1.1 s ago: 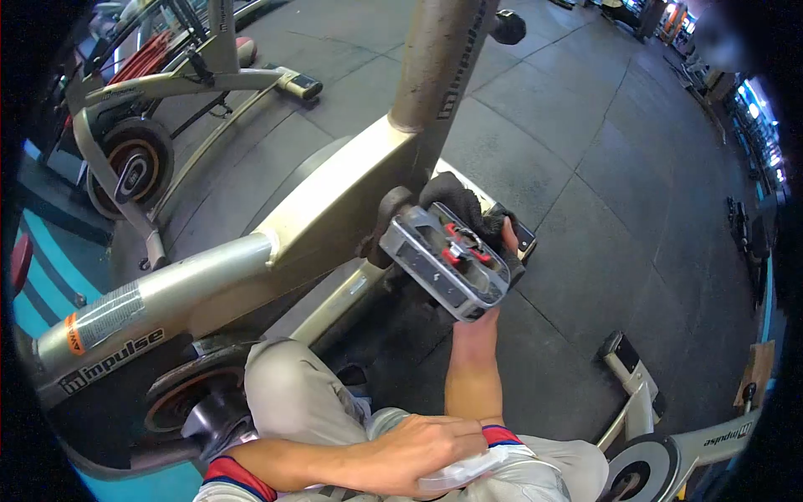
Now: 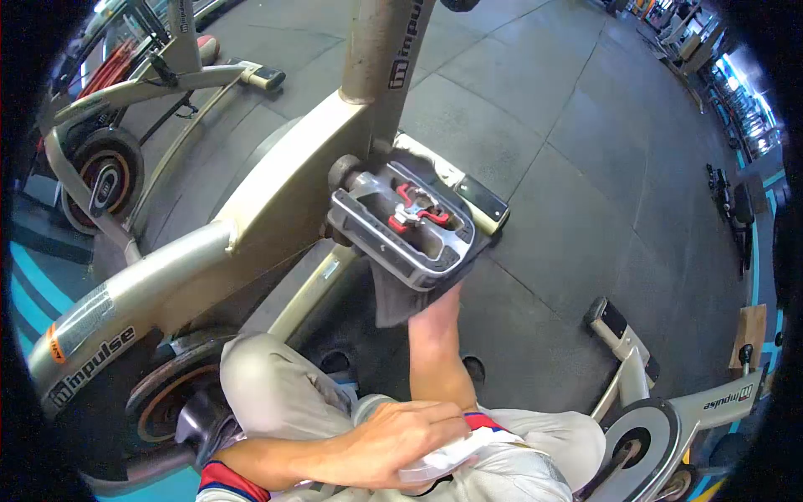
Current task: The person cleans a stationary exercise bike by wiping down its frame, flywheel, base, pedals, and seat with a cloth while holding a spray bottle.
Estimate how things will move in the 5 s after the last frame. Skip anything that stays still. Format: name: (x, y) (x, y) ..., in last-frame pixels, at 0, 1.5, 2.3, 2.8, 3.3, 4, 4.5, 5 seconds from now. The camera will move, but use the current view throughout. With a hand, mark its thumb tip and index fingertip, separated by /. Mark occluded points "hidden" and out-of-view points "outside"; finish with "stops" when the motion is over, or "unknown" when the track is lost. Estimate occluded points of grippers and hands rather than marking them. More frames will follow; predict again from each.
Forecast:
dark gray cloth: (404, 299) (224, 253) (280, 253) (339, 259) (367, 110) hidden hidden hidden
clear spray bottle with white nozzle: (433, 454) (324, 440) (410, 495) hidden hidden hidden hidden hidden
left hand: (437, 471)/(464, 434) outside/(427, 465) outside/(448, 478) (492, 494)/(474, 468) unknown
right hand: (446, 224)/(412, 199) (204, 334)/(182, 286) (240, 301)/(238, 265) (333, 287)/(343, 271) unknown

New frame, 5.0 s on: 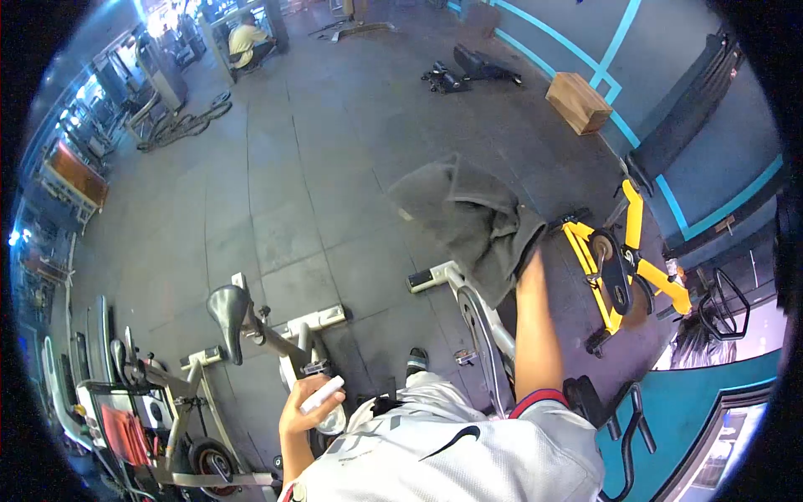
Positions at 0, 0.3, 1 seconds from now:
dark gray cloth: (474, 223) (495, 218) (492, 193)
clear spray bottle with white nozzle: (325, 402) (348, 360) (408, 191)
left hand: (344, 396)/(337, 398) (366, 350)/(360, 350) (424, 197)/(415, 199)
right hand: (518, 209)/(496, 207) (531, 215)/(525, 227) (475, 191)/(503, 187)

